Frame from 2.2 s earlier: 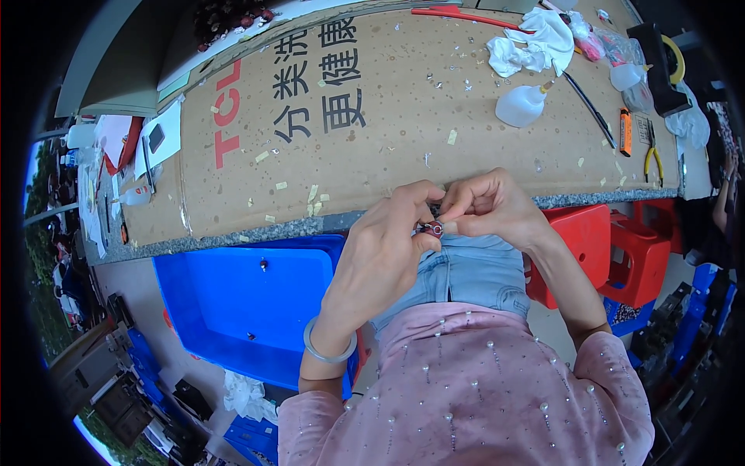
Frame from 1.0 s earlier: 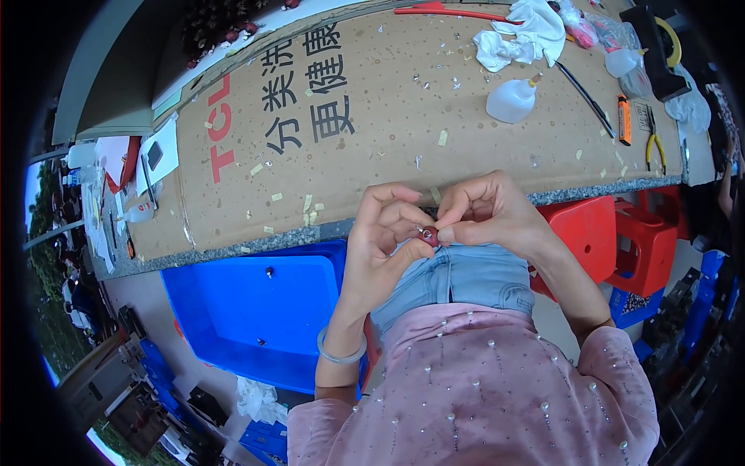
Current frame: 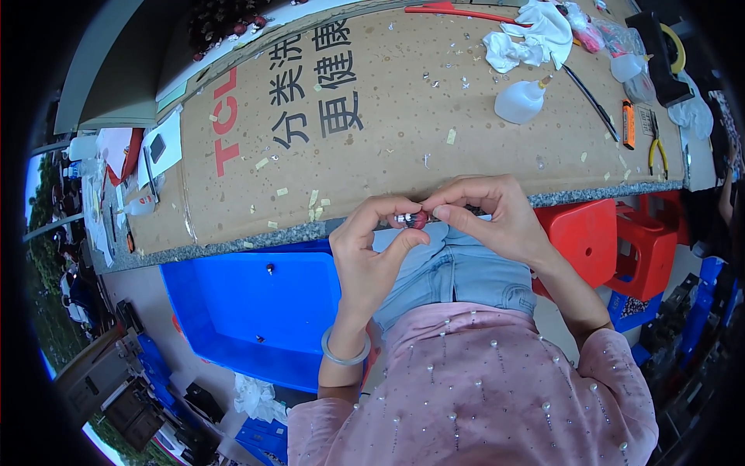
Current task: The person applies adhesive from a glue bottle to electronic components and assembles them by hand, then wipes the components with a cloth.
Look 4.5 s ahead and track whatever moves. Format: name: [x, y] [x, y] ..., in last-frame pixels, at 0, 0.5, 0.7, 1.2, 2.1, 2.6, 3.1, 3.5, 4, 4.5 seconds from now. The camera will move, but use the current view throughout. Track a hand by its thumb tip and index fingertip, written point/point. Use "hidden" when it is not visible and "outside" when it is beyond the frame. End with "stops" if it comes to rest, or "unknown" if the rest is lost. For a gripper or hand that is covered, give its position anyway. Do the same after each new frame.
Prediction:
small red bauble component with silver cap: [414, 219] [329, 242] [267, 289] [273, 282] [282, 269] stops
small red bauble component with silver cap: hidden hidden hidden hidden [285, 61] [412, 200] [437, 184] [437, 187] [425, 190] [413, 195]
left hand: [431, 233]/[412, 209] [336, 250]/[316, 240] [274, 287]/[263, 285] [254, 271]/[250, 263] [295, 206]/[266, 173] [416, 208]/[414, 185] [438, 198]/[432, 168] [443, 202]/[432, 169] [434, 202]/[423, 175] [421, 204]/[410, 180]
right hand: [442, 216]/[430, 208] [422, 177]/[408, 168] [368, 101]/[358, 78] outside [298, 66]/[304, 72] [445, 214]/[435, 204] [451, 199]/[439, 169] [452, 194]/[446, 169] [447, 190]/[440, 172] [461, 173]/[449, 165]

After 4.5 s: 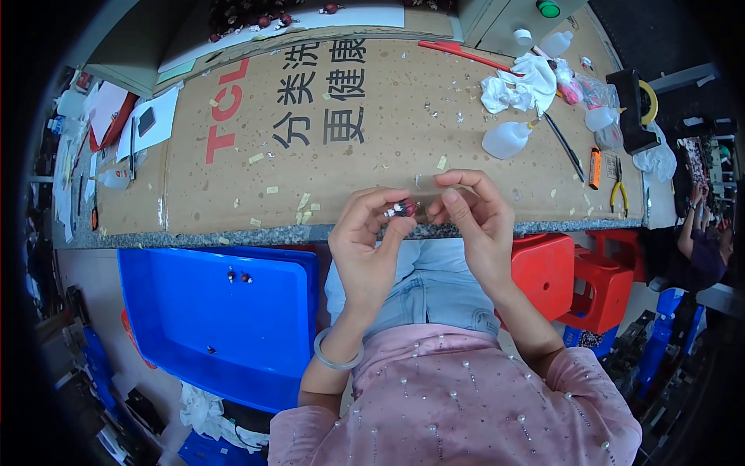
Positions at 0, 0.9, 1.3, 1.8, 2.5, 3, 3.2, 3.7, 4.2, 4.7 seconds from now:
small red bauble component with silver cap: [404, 209] [399, 213] [404, 210] [406, 211] [399, 209] [397, 209] [392, 207] [383, 209] [410, 214] [423, 188]
white glue bottle with yellow nozzle: [506, 139] [491, 211] [484, 239] [480, 239] [475, 240] [475, 241] [479, 236] [501, 130] stops
left hand: [409, 219]/[404, 195] [410, 220]/[401, 203] [416, 220]/[405, 196] [418, 221]/[405, 197] [409, 220]/[400, 196] [409, 219]/[399, 195] [406, 219]/[395, 196] [396, 216]/[379, 184] [427, 220]/[399, 190] [396, 224]/[383, 196]
right hand: [451, 193]/[440, 185] [477, 226]/[490, 188] [465, 252]/[487, 216] [464, 251]/[483, 216] [457, 254]/[478, 215] [457, 255]/[478, 215] [464, 249]/[483, 209] [506, 138]/[526, 113] [425, 242]/[419, 215] [434, 200]/[426, 177]

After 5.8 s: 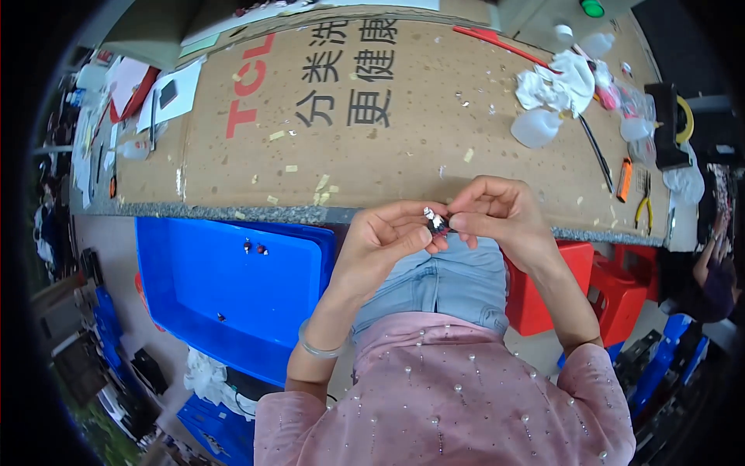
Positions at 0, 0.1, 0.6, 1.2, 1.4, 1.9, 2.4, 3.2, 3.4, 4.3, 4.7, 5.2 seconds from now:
small red bauble component with silver cap: [438, 225] [446, 227] [442, 244] [439, 256] [438, 257] [444, 272] [444, 271] [442, 273] [441, 279] [440, 269] stops
left hand: [431, 235]/[443, 212] [439, 235]/[450, 212] [438, 247]/[441, 236] [440, 262]/[439, 246] [438, 264]/[437, 249] [434, 271]/[436, 260] [440, 272]/[438, 267] [436, 278]/[437, 269] [441, 284]/[441, 272] [439, 269]/[440, 265] stops
right hand: [458, 224]/[456, 211] [464, 228]/[462, 216] [460, 243]/[456, 238] [458, 255]/[456, 253] [459, 258]/[453, 255] [459, 268]/[460, 274] [457, 271]/[461, 277] [457, 277]/[463, 281] [461, 282]/[462, 286] [451, 268]/[458, 273] stops

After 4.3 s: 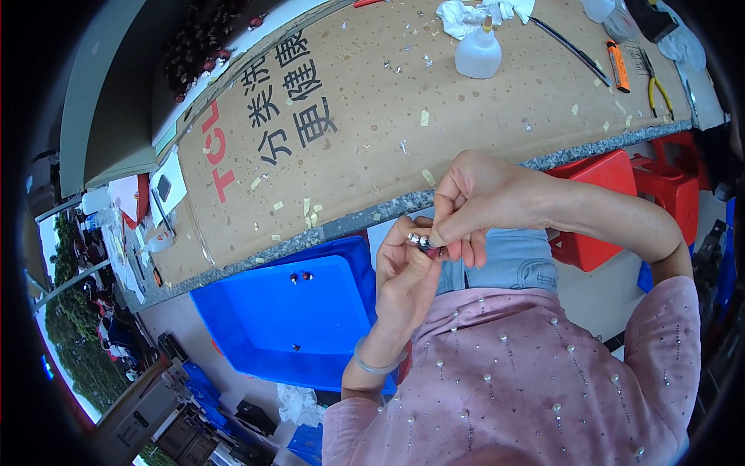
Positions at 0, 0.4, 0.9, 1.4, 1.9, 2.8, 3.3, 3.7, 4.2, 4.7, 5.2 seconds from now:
left hand: [424, 248]/[430, 241] [427, 250]/[426, 238] [424, 249]/[424, 241] [426, 250]/[427, 241] [431, 249]/[426, 212] [438, 249]/[434, 216] [438, 248]/[434, 217] [441, 248]/[436, 217] [441, 245]/[442, 225] [434, 237]/[437, 226] [426, 239]/[432, 229]
right hand: [435, 242]/[449, 243] [439, 240]/[449, 244] [441, 240]/[446, 244] [444, 243]/[451, 245] [447, 245]/[452, 247] [452, 247]/[456, 247] [453, 245]/[458, 248] [454, 247]/[459, 248] [458, 244]/[464, 241] [445, 236]/[455, 239] [441, 235]/[449, 240]

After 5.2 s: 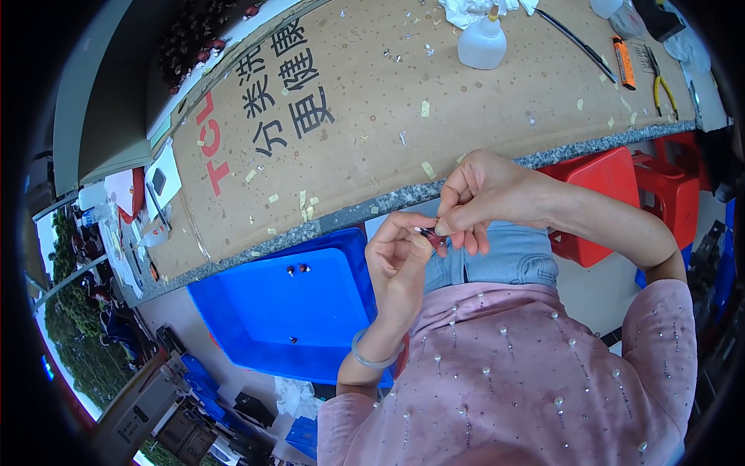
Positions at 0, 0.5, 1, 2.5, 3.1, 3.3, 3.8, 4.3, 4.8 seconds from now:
small red bauble component with silver cap: [431, 235] [432, 240] [430, 235] [403, 226] [410, 219] [410, 217] [405, 222] [399, 227] hidden
left hand: [425, 233]/[431, 223] [434, 239]/[432, 226] [435, 240]/[421, 225] [412, 221]/[406, 212] [409, 225]/[427, 207] [407, 223]/[426, 204] [406, 229]/[421, 217] [402, 232]/[414, 228] [405, 358]/[436, 329]
right hand: [441, 230]/[448, 235] [444, 237]/[452, 240] [446, 234]/[453, 239] [447, 214]/[439, 212] [432, 221]/[412, 191] [431, 221]/[412, 187] [425, 230]/[408, 196] [423, 239]/[402, 198] [460, 157]/[452, 113]

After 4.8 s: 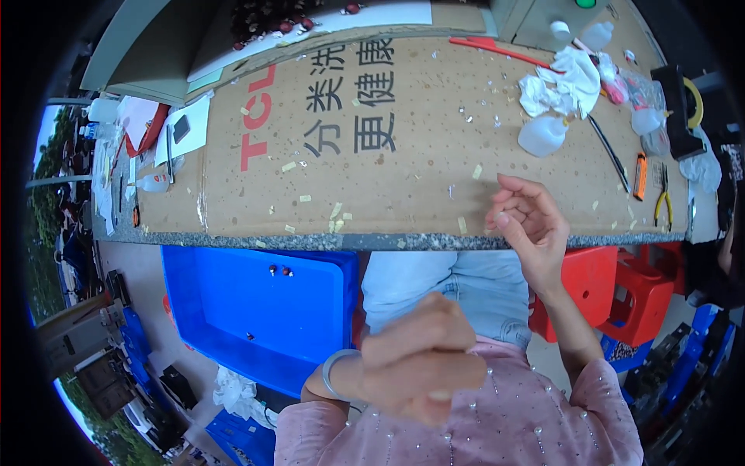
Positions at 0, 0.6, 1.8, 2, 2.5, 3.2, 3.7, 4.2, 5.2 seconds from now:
small red bauble component with silver cap: hidden hidden [416, 220] [416, 219] [415, 217] [402, 209] [422, 219] [420, 218] [430, 215]
left hand: [456, 379]/[472, 360] [449, 385]/[480, 371] [414, 226]/[428, 221] [414, 225]/[430, 221] [411, 222]/[427, 218] [400, 216]/[408, 208] [418, 227]/[434, 222] [418, 225]/[432, 219] [433, 220]/[441, 207]

